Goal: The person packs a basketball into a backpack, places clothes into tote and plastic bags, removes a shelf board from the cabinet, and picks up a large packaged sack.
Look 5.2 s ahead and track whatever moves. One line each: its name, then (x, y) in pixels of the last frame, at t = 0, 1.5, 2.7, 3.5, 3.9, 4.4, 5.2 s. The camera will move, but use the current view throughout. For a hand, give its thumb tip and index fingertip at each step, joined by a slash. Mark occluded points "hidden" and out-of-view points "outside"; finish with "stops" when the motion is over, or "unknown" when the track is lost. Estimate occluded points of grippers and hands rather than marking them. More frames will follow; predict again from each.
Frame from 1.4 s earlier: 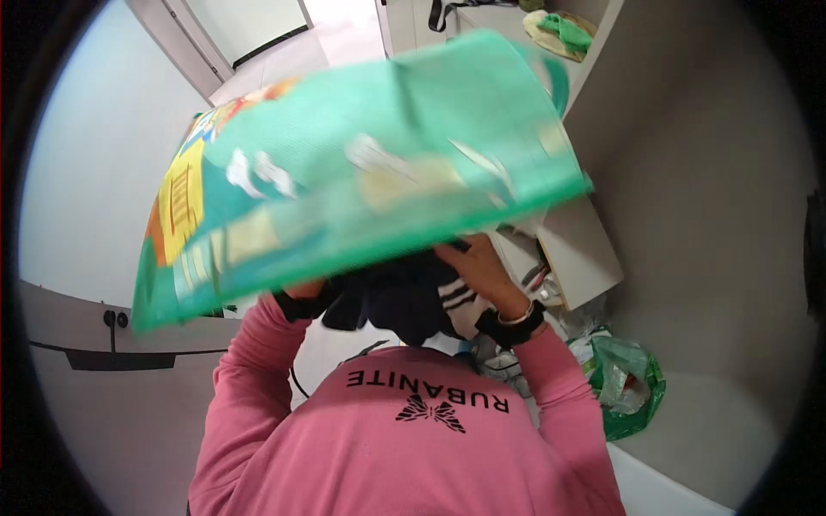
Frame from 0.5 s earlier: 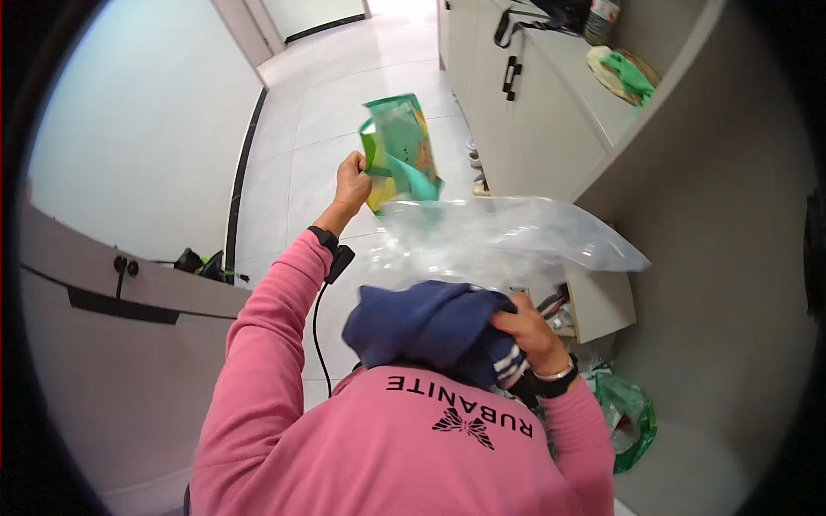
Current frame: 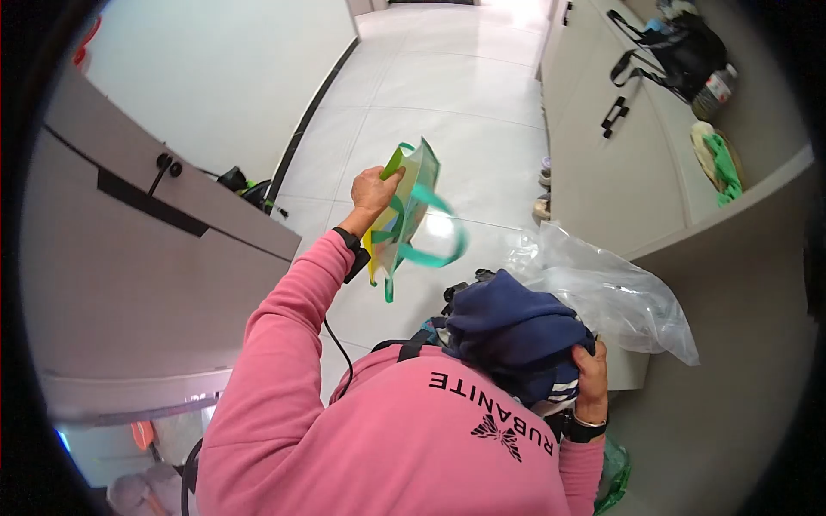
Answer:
colorful tote bag with green handles: (404, 213) (372, 284) (387, 295) (363, 229) (415, 200) (555, 230) (511, 173)
navy and white jacket: (516, 335) (453, 334) (498, 328) (550, 307) (574, 402) (524, 365) (565, 339)
clear plastic bag: (607, 294) (505, 272) (574, 299) (636, 249) (561, 300) (489, 246) (499, 274)
left hand: (400, 174)/(387, 176) (351, 298)/(357, 287) (370, 276)/(370, 271) (344, 221)/(341, 218) (418, 199)/(415, 204) (525, 230)/(532, 212) (517, 241)/(513, 186)
right hand: (576, 340)/(566, 332) (493, 344)/(489, 338) (528, 350)/(533, 348) (609, 329)/(620, 315) (545, 335)/(549, 314) (527, 328)/(530, 316) (557, 304)/(549, 276)

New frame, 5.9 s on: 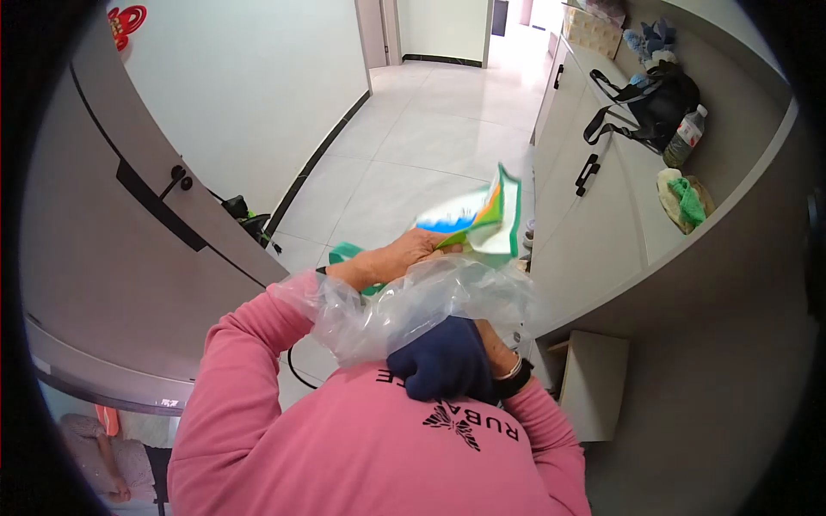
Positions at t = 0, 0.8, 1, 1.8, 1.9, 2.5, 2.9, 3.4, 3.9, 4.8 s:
colorful tote bag with green handles: (471, 226) (460, 213) (466, 241) (474, 248) (471, 240) (413, 212) (398, 211) (451, 173) (483, 179) (489, 172)
navy and white jacket: (445, 361) (428, 348) (430, 336) (438, 334) (439, 339) (435, 350) (412, 332) (421, 308) (439, 285) (402, 291)
clear plastic bag: (407, 303) (410, 276) (385, 265) (379, 263) (384, 272) (425, 322) (442, 290) (456, 278) (469, 259) (469, 245)
left hand: (451, 243)/(456, 246) (440, 203)/(456, 214) (431, 222)/(444, 228) (383, 241)/(399, 230) (383, 247)/(402, 233) (415, 290)/(423, 270) (435, 260)/(440, 243) (426, 231)/(457, 216) (427, 217)/(432, 207) (442, 260)/(420, 196)
right hand: (428, 338)/(415, 314) (432, 302)/(439, 266) (429, 308)/(434, 283) (457, 305)/(476, 294) (461, 308)/(480, 297) (483, 302)/(454, 289) (405, 298)/(423, 273) (440, 248)/(454, 225) (524, 228)/(518, 222) (506, 183)/(498, 169)

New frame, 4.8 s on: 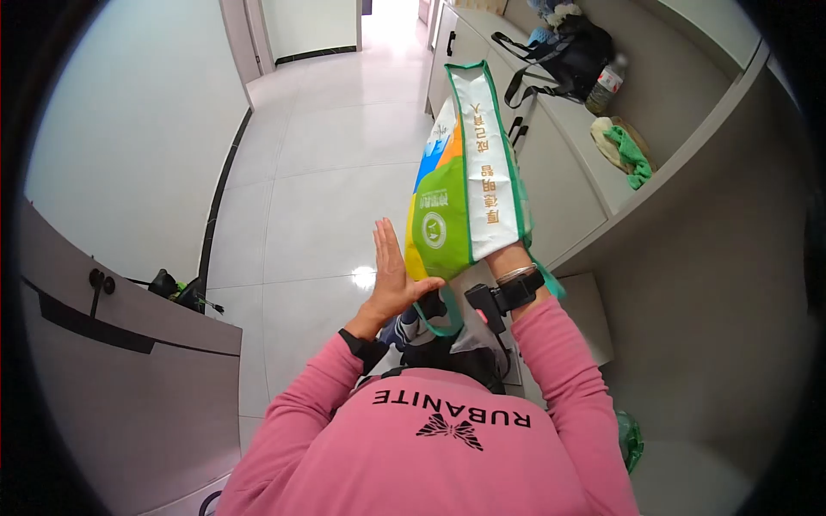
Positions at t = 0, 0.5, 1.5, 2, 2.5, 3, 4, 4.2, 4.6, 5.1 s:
colorful tote bag with green handles: (465, 174) (378, 182) (321, 172) (377, 346) (386, 309) (397, 287) (512, 363) (499, 316) (431, 374) (491, 470)
navy and white jacket: (416, 322) (426, 305) (445, 275) (453, 315) (435, 337) (443, 327) (517, 322) (507, 300) (506, 357) (502, 409)
clear plastic bag: (464, 253) (463, 246) (407, 137) (500, 245) (463, 269) (483, 267) (584, 271) (582, 298) (524, 341) (568, 428)
left hand: (440, 276)/(396, 219) (388, 251)/(403, 238) (351, 205)/(359, 196) (404, 322)/(416, 321) (374, 327)/(378, 331) (372, 293)/(393, 303) (540, 324)/(525, 270) (560, 367)/(556, 304) (541, 464)/(556, 411) (504, 442)/(504, 370)
right hand: (487, 183)/(468, 167) (403, 310)/(392, 293) (516, 288)/(502, 281) (492, 295)/(511, 249) (467, 324)/(460, 308) (485, 327)/(472, 319) (554, 341)/(558, 338) (516, 358)/(518, 348) (414, 370)/(404, 356) (465, 415)/(459, 406)

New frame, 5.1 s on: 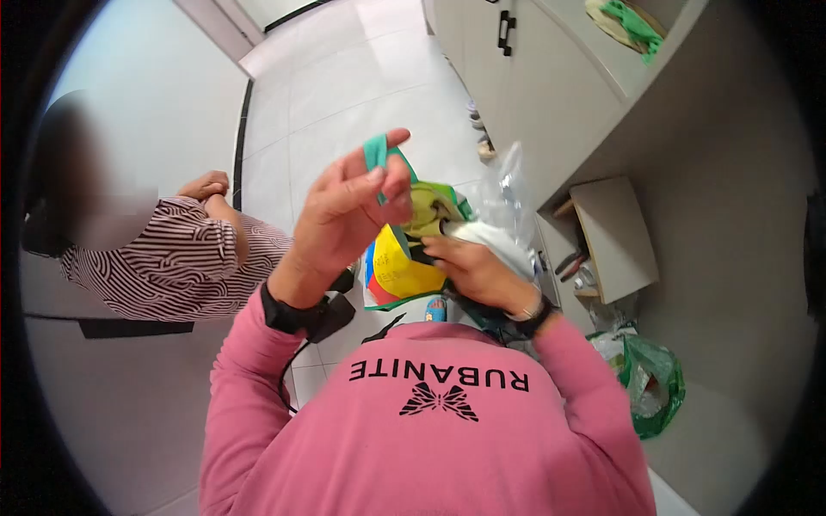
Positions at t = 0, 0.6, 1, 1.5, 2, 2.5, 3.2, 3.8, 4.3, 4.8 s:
colorful tote bag with green handles: (410, 252) (468, 304) (450, 292) (475, 312) (475, 322) (492, 320) (402, 165) (406, 160) (451, 153) (441, 183)
navy and white jacket: (484, 252) (501, 206) (550, 273) (444, 338) (426, 289) (449, 310) hidden hidden (423, 260) (435, 188)
clear plastic bag: (506, 200) (561, 186) (535, 194) (554, 316) (561, 313) (566, 323) (534, 200) (508, 176) (476, 133) (457, 167)
left hand: (376, 163)/(410, 133) (222, 321)/(346, 66) (444, 215)/(484, 166) (441, 395)/(476, 340) (382, 279)/(418, 260) (428, 372)/(468, 332) (454, 156)/(467, 160) (442, 165)/(461, 163) (425, 156)/(442, 165) (362, 169)/(369, 174)
right hand: (441, 258)/(435, 247) (552, 257)/(522, 245) (577, 279)/(582, 251) (410, 293)/(403, 284) (421, 288)/(427, 282) (471, 309)/(476, 307) (517, 253)/(522, 238) (481, 207)/(485, 207) (414, 232)/(413, 230) (572, 240)/(569, 242)

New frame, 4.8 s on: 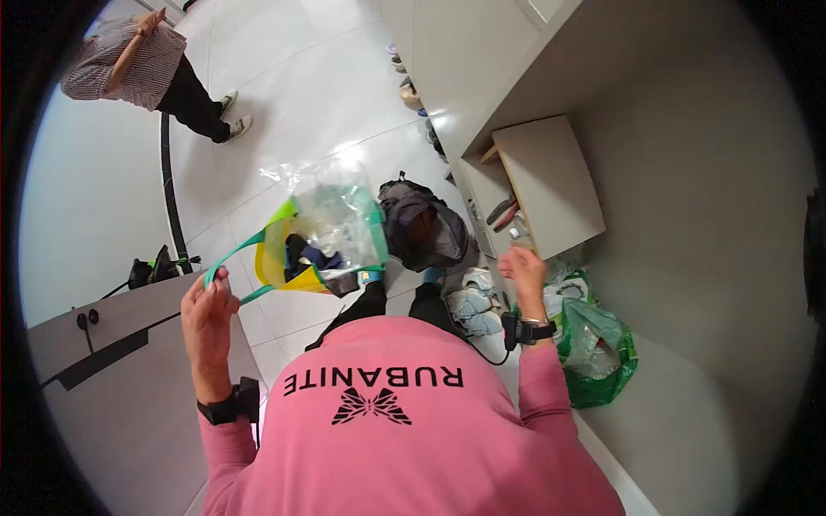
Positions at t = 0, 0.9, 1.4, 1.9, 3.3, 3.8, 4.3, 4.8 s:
colorful tote bag with green handles: (314, 245) (309, 292) (321, 283) (321, 280) (318, 273) (313, 281) (298, 304) (297, 289)
navy and white jacket: (307, 255) (300, 304) (306, 294) (305, 289) (308, 284) (303, 290) (290, 312) (296, 302)
clear plastic bag: (333, 213) (321, 259) (347, 254) (349, 250) (352, 244) (321, 241) (304, 274) (313, 272)
small beige wooden shelf: (549, 184) (550, 182) (552, 184) (552, 179) (531, 187) (511, 205) (484, 286) (393, 291)
left hand: (211, 281)/(225, 268) (232, 323)/(243, 320) (241, 315)/(251, 312) (244, 315)/(254, 315) (243, 310)/(251, 313) (241, 320)/(250, 321) (253, 326)/(259, 324) (280, 335)/(284, 335)
right hand: (508, 248)/(504, 246) (567, 222)/(558, 226) (577, 224)/(566, 230) (579, 219)/(570, 225) (563, 173)/(567, 172) (537, 204)/(538, 199) (523, 303)/(529, 293) (424, 311)/(429, 300)

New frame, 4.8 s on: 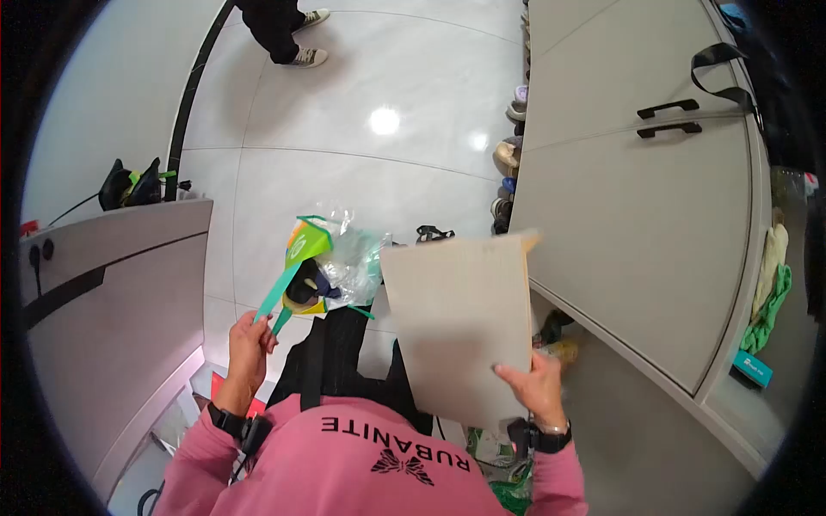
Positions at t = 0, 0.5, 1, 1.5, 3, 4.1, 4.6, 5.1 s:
colorful tote bag with green handles: (320, 268) (320, 282) (324, 285) (336, 273) (550, 193) (524, 180) stops
navy and white jacket: (310, 284) (312, 301) (319, 296) (332, 280) (505, 189) hidden (527, 181) (527, 181)
clear plastic bag: (355, 258) (349, 240) (342, 239) (364, 225) (593, 163) (600, 155) stops
small beige wooden shelf: (460, 329) (454, 147) (439, 163) (477, 176) (482, 202) stops
left hand: (262, 314)/(267, 318) (310, 357)/(303, 349) (316, 361)/(310, 346) (322, 333)/(315, 328) (541, 223)/(545, 202) (334, 265)/(331, 256) (337, 282)/(336, 270) (356, 305)/(358, 296)
right hand: (500, 366)/(506, 355) (467, 167)/(468, 164) (460, 172)/(460, 171) (504, 187)/(508, 181) (486, 346)/(497, 333) (549, 206)/(531, 205) (514, 290)/(534, 293) (442, 308)/(446, 322)

